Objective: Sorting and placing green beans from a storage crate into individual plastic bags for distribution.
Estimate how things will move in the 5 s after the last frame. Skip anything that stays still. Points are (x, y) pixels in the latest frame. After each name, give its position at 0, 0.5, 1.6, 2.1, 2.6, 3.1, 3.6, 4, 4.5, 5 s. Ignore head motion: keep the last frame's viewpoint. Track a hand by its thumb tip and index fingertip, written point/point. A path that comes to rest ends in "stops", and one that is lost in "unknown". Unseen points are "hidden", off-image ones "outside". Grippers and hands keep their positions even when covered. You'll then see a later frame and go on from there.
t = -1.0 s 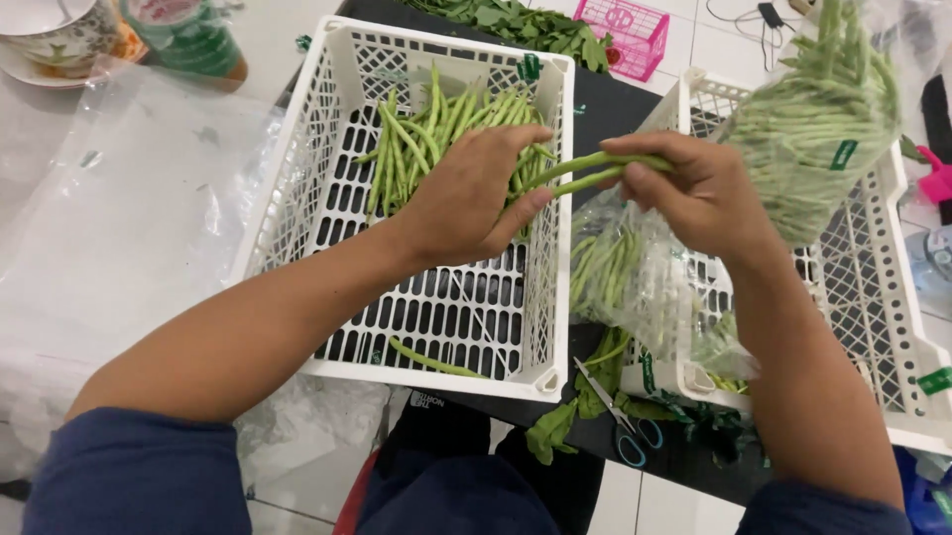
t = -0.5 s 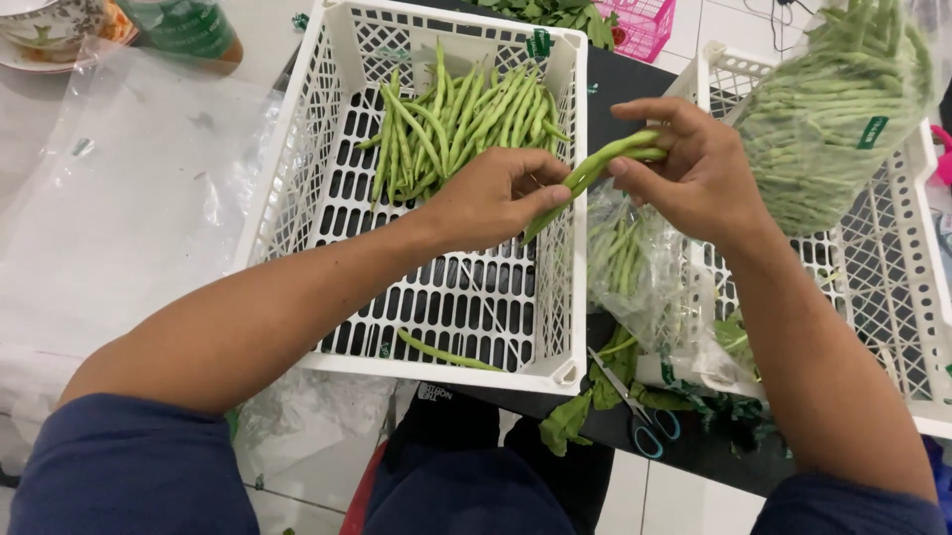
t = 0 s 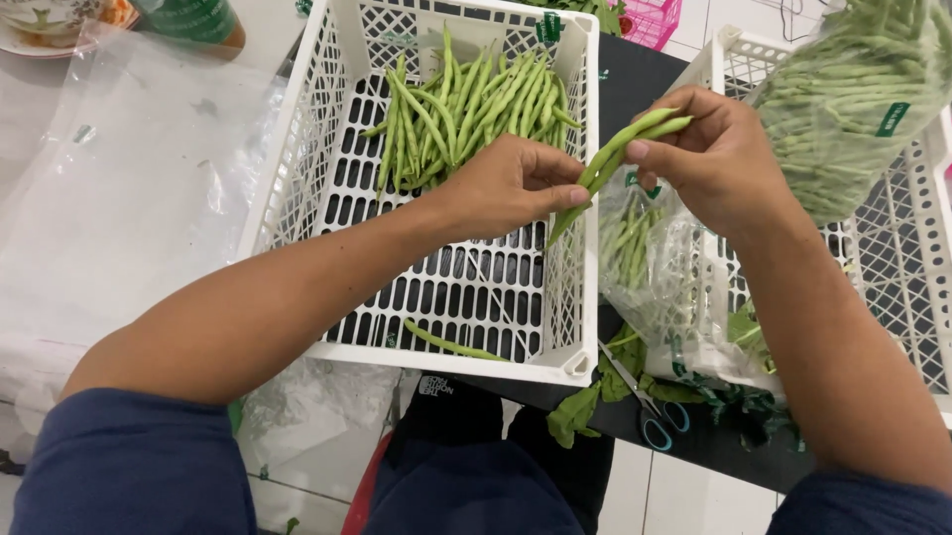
small bunch of green beans: (602, 165) (602, 160) (600, 168) (596, 164) (494, 64) (423, 78) hidden hidden hidden hidden
nearly empty clear plastic bag of green beans: (654, 260) (654, 260) (654, 260) (654, 260) (654, 260) (654, 260) (665, 272) (664, 268) (667, 265) (679, 256)
left hand: (580, 202)/(595, 195) (581, 199)/(586, 197) (592, 209)/(595, 201) (586, 206)/(583, 221) (489, 107)/(489, 122) (417, 105)/(421, 118) (417, 89)/(407, 79) (441, 111)/(400, 103) (422, 122)/(435, 105) (430, 121)/(406, 89)
right hand: (633, 156)/(647, 125) (626, 161)/(636, 98) (618, 151)/(617, 118) (625, 139)/(620, 120) (699, 124)/(718, 150) (674, 270)/(669, 258) (616, 286)/(611, 270) (633, 285)/(647, 270) (639, 275)/(633, 257) (650, 262)/(636, 256)

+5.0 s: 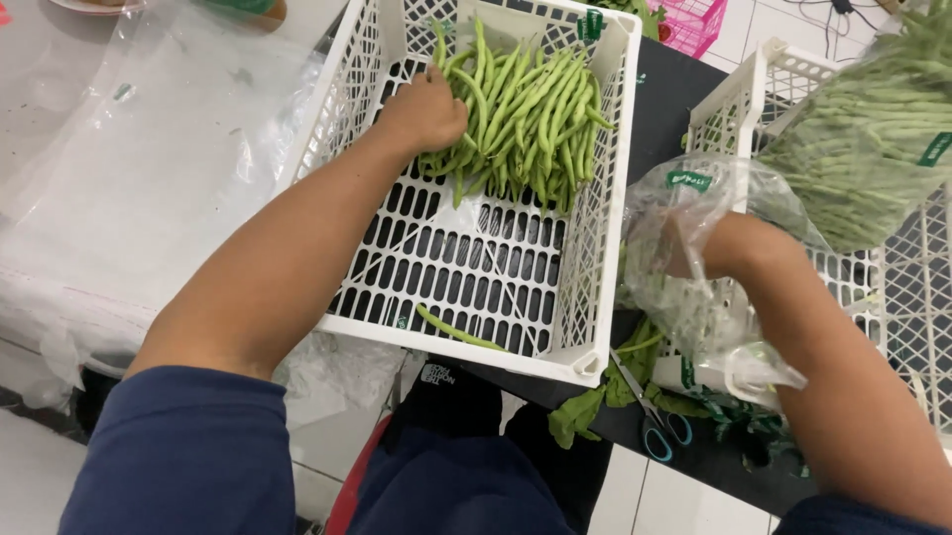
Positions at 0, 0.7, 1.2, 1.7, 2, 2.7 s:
nearly empty clear plastic bag of green beans: (699, 260) (726, 254) (723, 253) (725, 251) (752, 255) (766, 262)
few long green beans: hidden hidden (668, 260) (672, 242) (682, 250) (776, 279)
left hand: (460, 104)/(439, 70) (514, 135)/(469, 68) (532, 145)/(494, 78) (531, 145)/(494, 80) stops
right hand: (668, 264)/(654, 258) (669, 278)/(661, 250) (679, 274)/(658, 249) (697, 243)/(686, 227) (720, 262)/(701, 267) (846, 279)/(838, 299)

